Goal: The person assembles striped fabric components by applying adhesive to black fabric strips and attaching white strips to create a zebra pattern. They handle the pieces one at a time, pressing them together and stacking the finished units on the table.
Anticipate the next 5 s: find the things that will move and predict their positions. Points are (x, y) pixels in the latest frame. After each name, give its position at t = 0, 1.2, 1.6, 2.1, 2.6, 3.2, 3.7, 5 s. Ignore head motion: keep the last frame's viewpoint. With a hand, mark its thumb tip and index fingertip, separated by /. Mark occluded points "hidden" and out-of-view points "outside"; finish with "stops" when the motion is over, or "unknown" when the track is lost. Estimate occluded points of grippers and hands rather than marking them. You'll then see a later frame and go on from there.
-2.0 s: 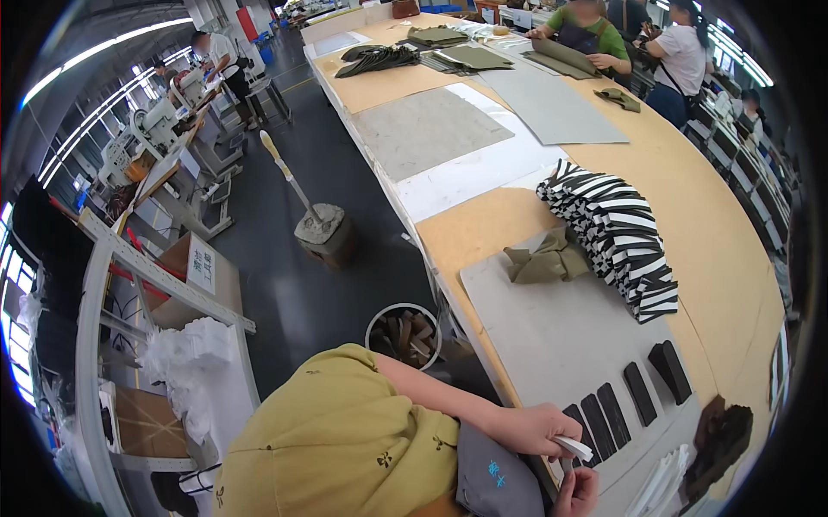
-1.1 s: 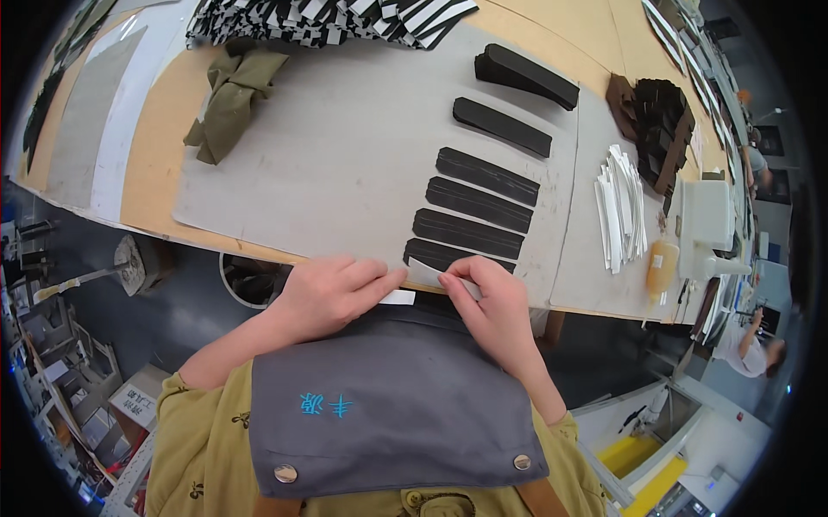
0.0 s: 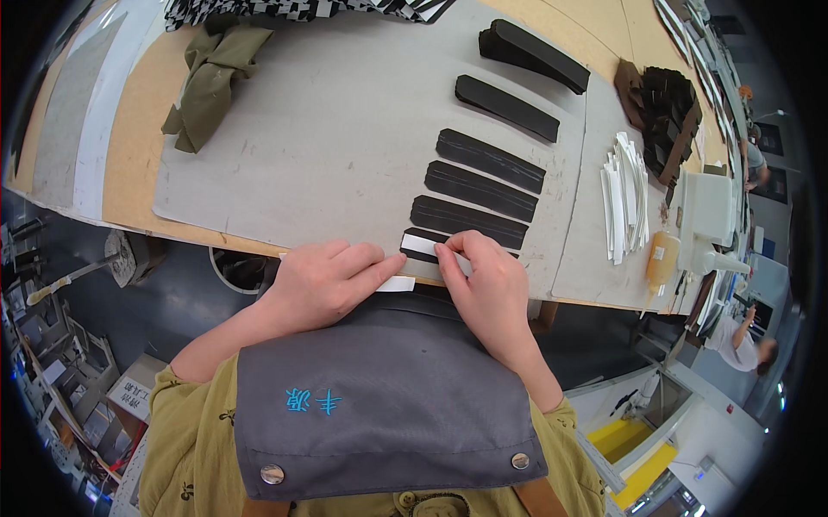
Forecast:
white strip: (396, 283) (389, 275) (387, 274) (448, 305) (457, 289) (455, 288) (390, 304) (427, 257)
white strip: (396, 283) (390, 275) (389, 274) (451, 306) (461, 290) (458, 289) (393, 305) (425, 262)
white strip: (396, 283) (390, 275) (389, 274) (451, 306) (461, 290) (458, 289) (393, 305) (425, 262)
left hand: (366, 275)/(399, 257) (361, 270)/(400, 245) (357, 269)/(398, 246) (417, 284)/(467, 268) (440, 276)/(480, 259) (434, 279)/(478, 257) (364, 281)/(403, 262) (436, 273)/(428, 303)
right hand: (440, 248)/(453, 251) (472, 257)/(485, 260) (469, 254)/(485, 262) (514, 280)/(532, 282) (488, 293)/(500, 276) (491, 291)/(501, 276) (441, 295)/(454, 261) (450, 266)/(452, 255)

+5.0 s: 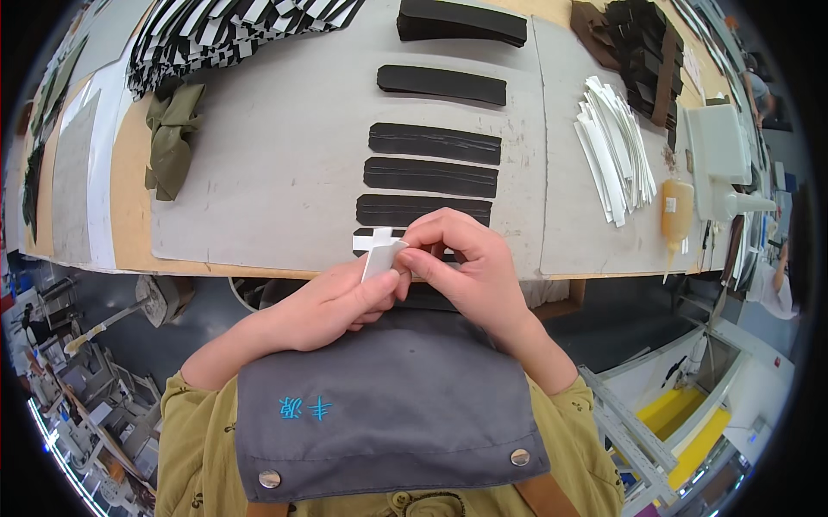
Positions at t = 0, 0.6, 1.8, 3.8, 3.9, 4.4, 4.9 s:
white strip: (382, 255) (396, 264) (404, 223) (423, 224) stops
white strip: (379, 260) (375, 284) (363, 268) (437, 256) (438, 256) (440, 255) (390, 217)
white strip: (379, 260) (375, 284) (363, 268) (437, 256) (438, 256) (440, 255) (390, 217)
left hand: (388, 269)/(393, 300) (400, 281)/(400, 279) (343, 251)/(363, 229) (403, 255)/(451, 220) (404, 254)/(452, 219) (407, 251)/(455, 221) (394, 217)/(417, 260)
right hand: (402, 260)/(403, 249) (410, 256)/(411, 246) (412, 215)/(423, 216) (486, 248)/(502, 239) (484, 250)/(499, 237) (473, 249)/(483, 217) (433, 241)/(447, 210)

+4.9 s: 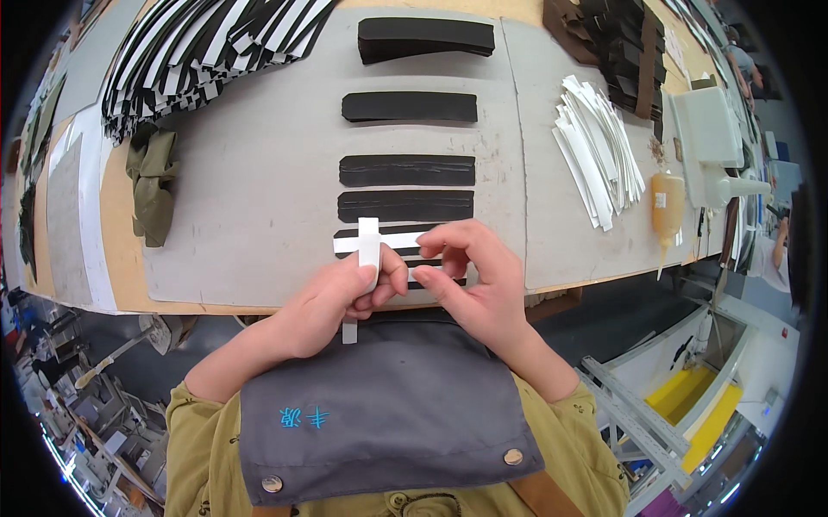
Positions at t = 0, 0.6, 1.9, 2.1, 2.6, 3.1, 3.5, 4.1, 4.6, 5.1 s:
white strip: (369, 252) (365, 264) (425, 228) (400, 223) (382, 213) (380, 214) (403, 213) stops
white strip: (369, 252) (370, 246) (337, 281) (349, 267) (352, 260) (347, 252) (342, 253) (339, 254) (414, 256) (420, 245)
left hand: (371, 254)/(400, 290) (358, 240)/(385, 271) (321, 269)/(341, 247) (330, 266)/(350, 233) (331, 262)/(352, 225) (326, 259)/(349, 215) (318, 261)/(346, 214) (316, 259)/(345, 216) (382, 255)/(427, 210) (390, 250)/(428, 209)
right hand: (414, 271)/(424, 240) (387, 268)/(392, 262) (435, 226)/(438, 222) (400, 219)/(409, 217) (387, 208)/(401, 207) (385, 209)/(399, 211) (430, 206)/(448, 209) (432, 206)/(452, 205) (483, 234)/(497, 229) (458, 249)/(468, 214)

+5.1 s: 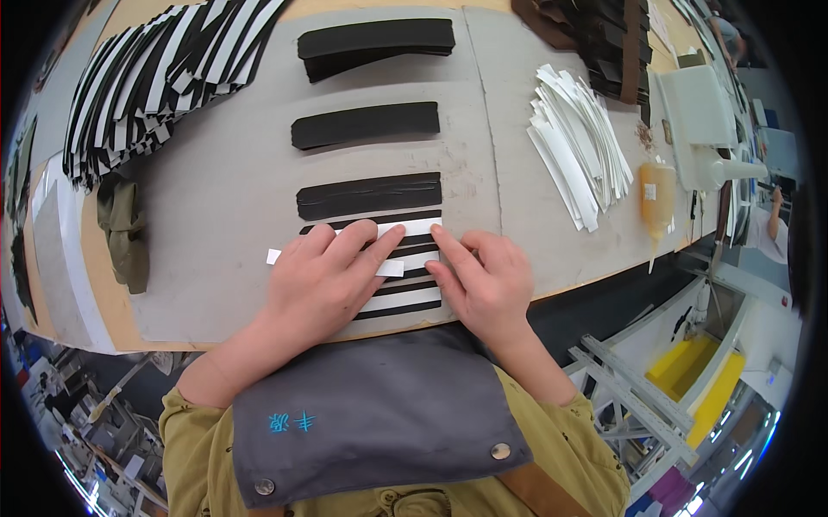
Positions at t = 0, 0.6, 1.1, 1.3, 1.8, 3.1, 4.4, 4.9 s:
white strip: (389, 268) (300, 283) (350, 219) (328, 214) (317, 201) (348, 195) (376, 202) (376, 202)
left hand: (361, 273)/(393, 230) (316, 282)/(371, 241) (310, 260)/(313, 237) (308, 254)/(313, 227) (310, 257)/(316, 224) (334, 276)/(324, 211) (373, 232)/(404, 194) (376, 239)/(403, 196)
right hand: (431, 264)/(437, 229) (343, 318)/(340, 290) (384, 226)/(384, 223) (360, 207)/(369, 203) (348, 198)/(363, 196) (399, 191)/(420, 192) (445, 231)/(446, 211) (432, 231)/(436, 191)

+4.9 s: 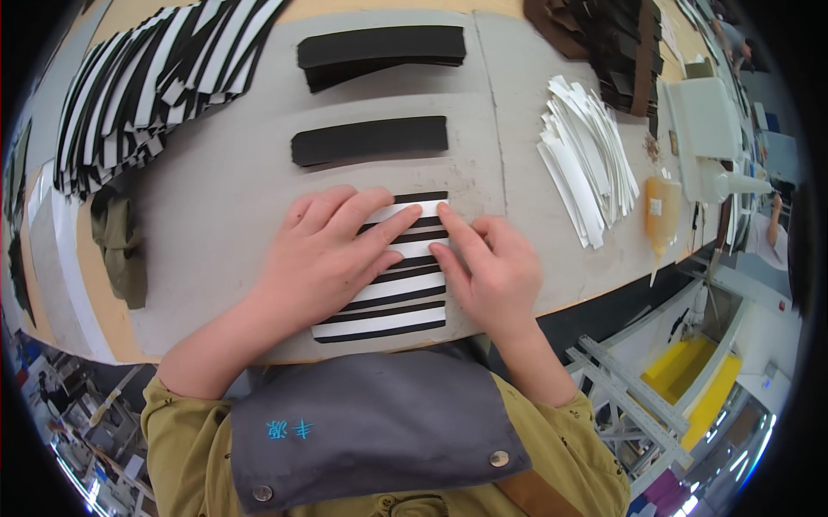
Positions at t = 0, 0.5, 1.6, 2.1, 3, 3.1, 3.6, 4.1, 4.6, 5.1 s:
black fabric strip: (380, 324) (380, 324) (380, 324) (383, 301) (383, 241) (386, 238) (394, 198) (336, 105) hidden hidden
black fabric strip: (391, 287) (391, 287) (391, 287) (391, 287) (387, 250) (390, 246) (394, 204) (331, 111) hidden hidden
black fabric strip: (408, 248) (408, 248) (408, 248) (408, 248) (369, 196) (372, 192) (391, 170) (348, 89) hidden hidden
black fabric strip: (392, 211) (392, 211) (392, 211) (392, 211) (392, 211) (392, 211) (392, 187) (340, 102) hidden hidden
white strip: (380, 324) (380, 324) (380, 324) (383, 301) (383, 245) (386, 238) (394, 198) (336, 107) hidden hidden
left hand: (380, 256)/(408, 213) (357, 287)/(334, 198) (440, 328)/(450, 258) (359, 312)/(357, 295) (346, 256)/(348, 231) (345, 247)/(347, 223) (351, 210)/(348, 182) (299, 139)/(296, 77) (324, 146)/(323, 101) (331, 160)/(339, 143)
right hand: (436, 247)/(441, 208) (439, 240)/(443, 207) (487, 206)/(488, 197) (485, 198)/(483, 192) (473, 206)/(473, 204) (473, 207)/(473, 205) (475, 205)/(476, 203) (477, 207)/(478, 204) (476, 213)/(479, 212) (467, 222)/(469, 224)

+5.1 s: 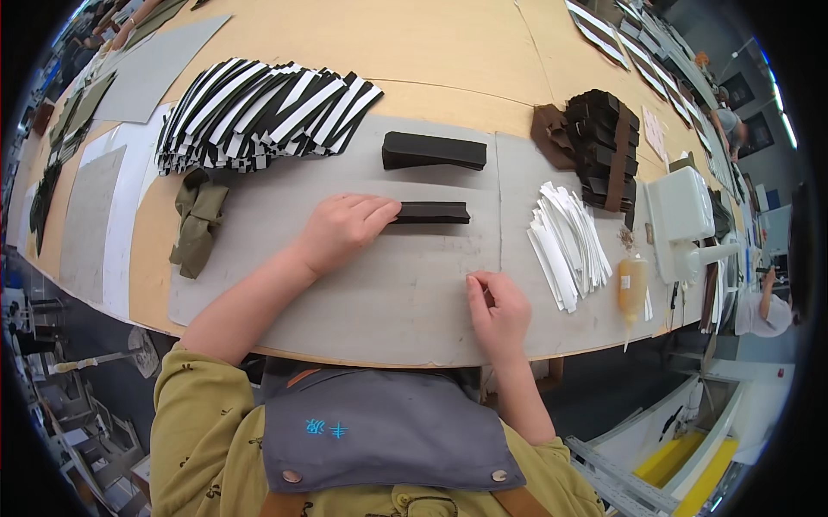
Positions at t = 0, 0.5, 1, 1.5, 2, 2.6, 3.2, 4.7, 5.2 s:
black fabric strip: (422, 212) (421, 229) (416, 259) (411, 290) (403, 331) stops
black fabric strip: hidden hidden (416, 247) (410, 267) (406, 270) (402, 290) (413, 303) stops
black fabric strip: hidden hidden (415, 242) (410, 254) (410, 254) (410, 254) (408, 257) (415, 272) (415, 272)
left hand: (385, 219)/(393, 208) (376, 235)/(389, 229) (374, 266)/(395, 254) (368, 306)/(387, 283) (360, 274)/(377, 255) (368, 353)/(388, 321) (356, 314)/(380, 283) (368, 325)/(383, 278) (374, 328)/(387, 276)
right hand: (472, 280)/(473, 282) (461, 246)/(466, 237) (450, 268)/(445, 250) (443, 303)/(438, 294) (439, 284)/(436, 266) (448, 299)/(438, 291) (448, 278)/(442, 258) (444, 250)/(440, 230) (625, 280)/(647, 270)

